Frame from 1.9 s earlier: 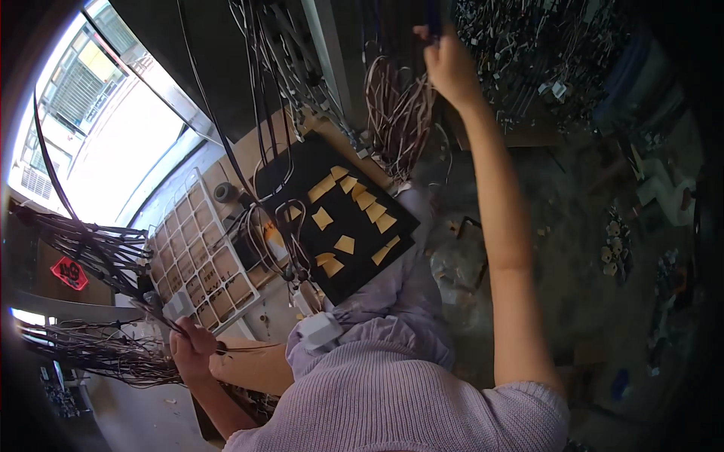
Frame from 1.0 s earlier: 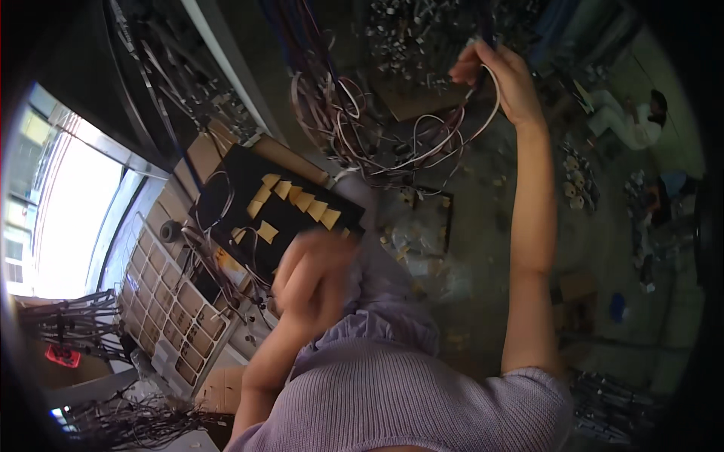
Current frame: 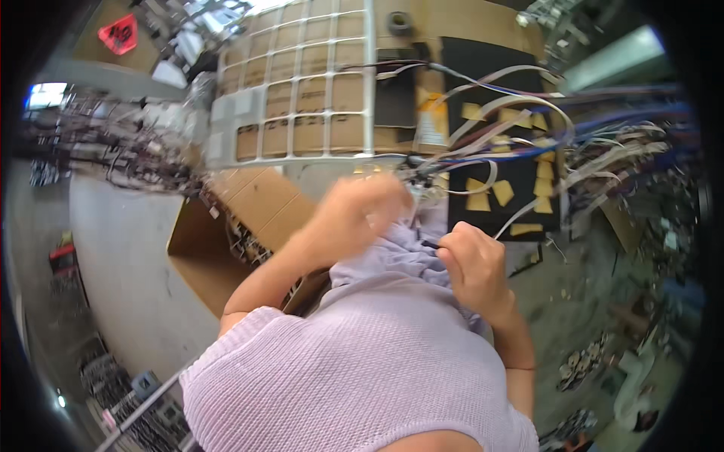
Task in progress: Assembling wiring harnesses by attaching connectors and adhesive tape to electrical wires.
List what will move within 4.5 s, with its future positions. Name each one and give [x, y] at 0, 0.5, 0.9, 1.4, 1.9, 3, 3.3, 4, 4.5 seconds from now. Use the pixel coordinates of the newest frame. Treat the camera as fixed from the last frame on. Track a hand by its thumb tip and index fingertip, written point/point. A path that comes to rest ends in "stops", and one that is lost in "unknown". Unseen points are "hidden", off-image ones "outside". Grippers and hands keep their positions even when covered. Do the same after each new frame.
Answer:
wire harness with black terminals: [520, 212] [470, 180] [476, 181] [547, 191] [573, 205] [572, 232] [570, 257] [532, 248] [541, 254]
white square plastic cover with yellow adhesive rim: [234, 110] [227, 108] [174, 115] [423, 165] [521, 218] [542, 261] [524, 274] [583, 263] [592, 259]
left hand: [386, 204]/[387, 197] [248, 109]/[232, 123] [166, 122]/[185, 116] [395, 197]/[379, 156] [466, 222]/[472, 173] [495, 231]/[497, 232] [476, 254]/[484, 254] [492, 234]/[505, 216] [524, 243]/[529, 228]
right hand: [432, 251]/[441, 243] [337, 146]/[339, 134] [339, 146]/[340, 135] [432, 177]/[427, 153] [519, 232]/[529, 216] [517, 260]/[525, 253] [506, 277]/[513, 269] [535, 275]/[567, 236] [528, 257]/[530, 254]

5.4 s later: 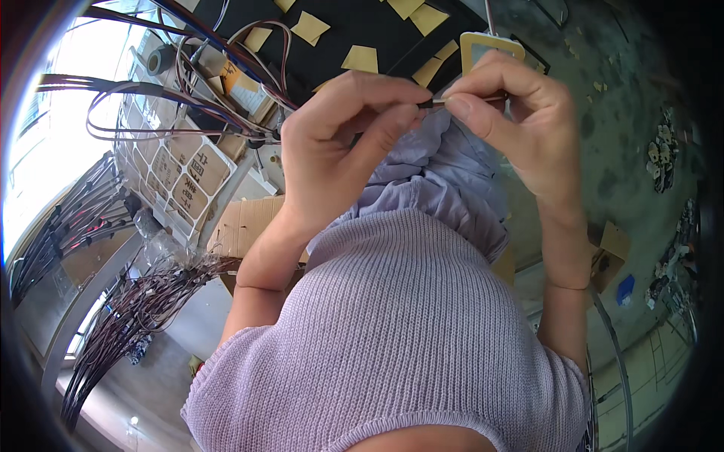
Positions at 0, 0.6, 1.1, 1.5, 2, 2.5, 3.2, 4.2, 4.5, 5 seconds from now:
wire harness with black terminals: [475, 99] [476, 126] [474, 103] [471, 100] [410, 66] [390, 40] [380, 46] [398, 64] [369, 89] [421, 62]
white square plastic cover with yellow adhesive rim: [492, 58] [512, 61] [536, 57] [548, 59] [483, 26] [435, 10] [407, 27] [419, 35] [442, 107] [449, 96]
black foam pad: hidden hidden hidden hidden hidden hidden outside [397, 70] [388, 75] [384, 76]
left hand: [398, 105]/[414, 77] [325, 60]/[482, 93] [383, 103]/[467, 97] [393, 134]/[461, 94] [391, 78]/[385, 69] [355, 56]/[350, 44] [350, 68]/[346, 64] [376, 76]/[377, 77] [389, 93]/[365, 53] [382, 97]/[358, 60]
right hand: [456, 106]/[454, 101] [460, 125]/[467, 121] [506, 102]/[499, 83] [502, 98]/[500, 87] [383, 27]/[388, 24] outside outside [408, 39]/outside [407, 79]/[403, 43] [400, 101]/[379, 44]

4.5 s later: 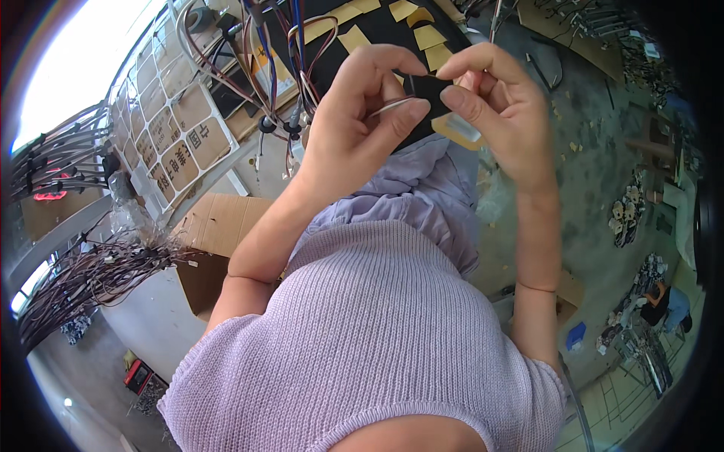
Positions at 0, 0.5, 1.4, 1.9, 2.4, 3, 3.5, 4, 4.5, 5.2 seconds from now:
wire harness with black terminals: [407, 99] [453, 90] [404, 157] [453, 196] [456, 231] [398, 47] [410, 87] [489, 79] [394, 78] [93, 260]
white square plastic cover with yellow adhesive rim: [462, 128] [468, 121] [386, 165] [393, 231] [389, 243] [393, 103] [408, 98] [392, 199] [498, 252] [254, 174]
black foam pad: [427, 93] [422, 93] [380, 251] hidden hidden hidden [410, 161] hidden hidden [243, 236]
left hand: [423, 107]/[414, 71] [414, 109]/[405, 74] [404, 173]/[418, 158] [408, 233]/[424, 219] [400, 257]/[414, 235] [397, 86]/[407, 72] [404, 71]/[420, 69] [384, 217]/[415, 187] [431, 133]/[472, 116] unknown
right hand: [440, 100]/[445, 72] [427, 117]/[428, 67] [417, 127]/[415, 100] [436, 218]/[434, 204] [437, 228]/[446, 225] [442, 145]/[474, 139] [413, 163]/[416, 139] [530, 159]/[490, 103] [471, 210]/[457, 161] [565, 2]/[594, 15]

